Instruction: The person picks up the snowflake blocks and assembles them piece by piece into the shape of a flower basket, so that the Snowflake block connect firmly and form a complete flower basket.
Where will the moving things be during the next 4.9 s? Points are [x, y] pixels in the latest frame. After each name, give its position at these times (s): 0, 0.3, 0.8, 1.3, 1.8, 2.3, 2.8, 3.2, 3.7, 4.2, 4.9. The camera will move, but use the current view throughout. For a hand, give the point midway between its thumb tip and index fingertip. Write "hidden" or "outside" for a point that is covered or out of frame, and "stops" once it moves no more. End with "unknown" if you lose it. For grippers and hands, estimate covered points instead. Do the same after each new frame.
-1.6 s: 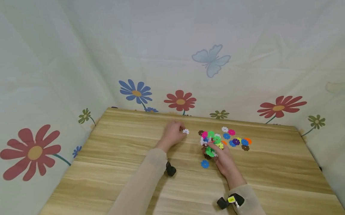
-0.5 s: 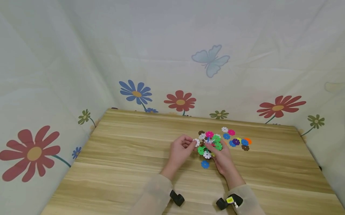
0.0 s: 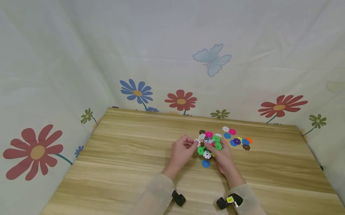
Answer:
multicolored snowflake block assembly: [209, 145] [209, 145] [209, 146] [206, 143] [201, 138] [204, 140] [205, 142] [206, 142] [219, 139] [217, 140] [214, 141]
white snowflake block: [197, 142] [198, 142] [199, 144] [195, 138] [190, 133] hidden hidden hidden hidden hidden hidden
brown snowflake block: [208, 156] [208, 156] [208, 156] [208, 156] [208, 156] [208, 156] [208, 156] [208, 156] [208, 156] [209, 158] [198, 146]
left hand: [193, 142] [194, 143] [195, 144] [193, 140] [188, 133] [190, 136] [191, 137] [193, 138] [200, 149] [205, 157] [194, 144]
right hand: [205, 138] [206, 138] [206, 139] [205, 138] [205, 141] [208, 137] [207, 137] [204, 141] [217, 138] [216, 137] [213, 138]

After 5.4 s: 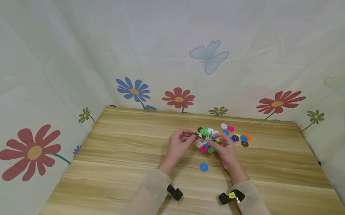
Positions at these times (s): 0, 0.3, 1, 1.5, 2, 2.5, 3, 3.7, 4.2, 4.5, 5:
brown snowflake block: [196, 136] [197, 137] [201, 139] [200, 138] [200, 137] [206, 130] [208, 130] [207, 129] [210, 131] [206, 133] [206, 133]
blue snowflake block: [204, 167] [204, 167] [204, 167] [204, 167] [204, 167] [205, 167] [201, 158] [194, 134] [198, 138] stops
left hand: [191, 134] [193, 135] [195, 139] [195, 138] [193, 135] [200, 160] [198, 157] [190, 133] [192, 134] [193, 135] [194, 136]
right hand: [206, 139] [205, 140] [207, 140] [206, 140] [208, 137] [212, 132] [211, 135] [209, 136] [208, 140] stops

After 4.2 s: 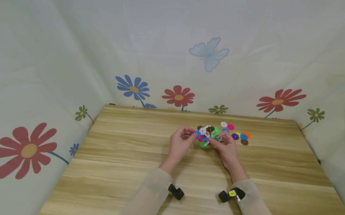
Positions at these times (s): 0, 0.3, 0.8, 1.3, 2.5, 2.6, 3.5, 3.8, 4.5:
brown snowflake block: [210, 129] [206, 131] [206, 131] [204, 133] [214, 127] [214, 126] [212, 127] [213, 127] [216, 131]
blue snowflake block: [197, 134] [199, 136] [199, 136] [201, 139] [207, 132] stops
brown snowflake block: [199, 128] [199, 128] [199, 128] [199, 128] [199, 128] [199, 128] [189, 136] [196, 137] [199, 136]
left hand: [192, 132] [193, 133] [193, 134] [196, 138] [195, 126] [196, 125] [186, 134] [192, 135] [194, 135]

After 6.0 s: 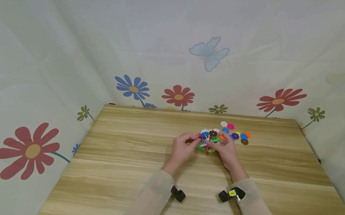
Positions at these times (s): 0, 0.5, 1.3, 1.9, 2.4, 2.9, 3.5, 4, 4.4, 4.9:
multicolored snowflake block assembly: [208, 141] [208, 140] [218, 136] [215, 137] [210, 138] stops
brown snowflake block: [213, 134] [211, 132] [226, 130] [223, 130] [219, 132] [218, 134] stops
blue snowflake block: [205, 134] [203, 132] [218, 127] [215, 127] [211, 128] stops
brown snowflake block: [203, 140] [201, 137] [211, 132] [208, 130] [203, 131] [203, 131] [203, 131] [203, 131] [203, 132] [208, 130]
brown snowflake block: hidden hidden [203, 134] [195, 136] [194, 135] [197, 135] [199, 136] [200, 136] [201, 136] [203, 134]
left hand: [196, 139] [197, 137] [200, 132] [192, 135] [190, 133] [192, 134] [195, 137] stops
right hand: [207, 139] [206, 138] [218, 132] [215, 133] [211, 133] stops

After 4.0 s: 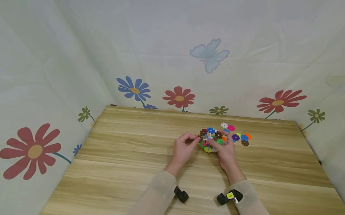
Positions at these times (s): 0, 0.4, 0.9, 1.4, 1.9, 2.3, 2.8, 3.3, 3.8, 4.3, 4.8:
multicolored snowflake block assembly: [211, 140] [211, 141] [212, 139] [218, 140] [231, 138] [231, 138] [213, 141] [207, 141] [210, 140] stops
brown snowflake block: [218, 135] [219, 135] [220, 136] [228, 138] hidden hidden hidden hidden hidden hidden hidden
blue snowflake block: [211, 130] [211, 131] [213, 131] [223, 131] [240, 132] [240, 133] [221, 136] stops
brown snowflake block: [203, 132] [204, 133] [209, 131] [214, 130] [233, 127] [232, 127] [214, 131] [210, 131] [213, 130] hidden hidden
brown snowflake block: [201, 137] [202, 137] [203, 135] [209, 134] [227, 130] [226, 129] [208, 132] [203, 132] [205, 131] hidden hidden
white snowflake block: hidden hidden hidden hidden [217, 132] [214, 135] [194, 139] [191, 143] [197, 136] stops
green snowflake block: hidden hidden hidden hidden [217, 139] [214, 139] [189, 144] [188, 145] [191, 150] stops
left hand: [195, 138] [196, 139] [197, 138] [203, 128] [211, 131] [211, 136] [190, 139] [188, 142] [192, 135] [194, 135] [194, 137]
right hand: [209, 135] [209, 135] [210, 134] [215, 133] [230, 132] [229, 133] [211, 136] [207, 137] [208, 135] stops

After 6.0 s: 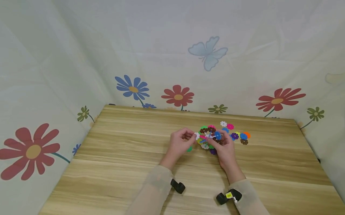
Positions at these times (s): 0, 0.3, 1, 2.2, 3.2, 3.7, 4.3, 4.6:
multicolored snowflake block assembly: [210, 138] [210, 138] [213, 136] [215, 137] [213, 138] [214, 137] [214, 137] [217, 136]
blue snowflake block: [217, 136] [218, 136] [223, 135] [223, 135] [222, 141] [223, 141] [222, 141] [227, 139]
white snowflake block: [196, 136] [199, 137] [204, 132] [205, 132] [207, 130] [207, 131] [206, 132] [210, 129]
green snowflake block: [190, 149] [189, 149] [189, 149] [201, 140] [199, 134] [205, 138] stops
left hand: [193, 135] [195, 137] [187, 142] [197, 139] [195, 132] [199, 135] stops
right hand: [206, 134] [206, 134] [212, 133] [213, 130] [210, 133] [210, 134] [210, 134] [214, 132]

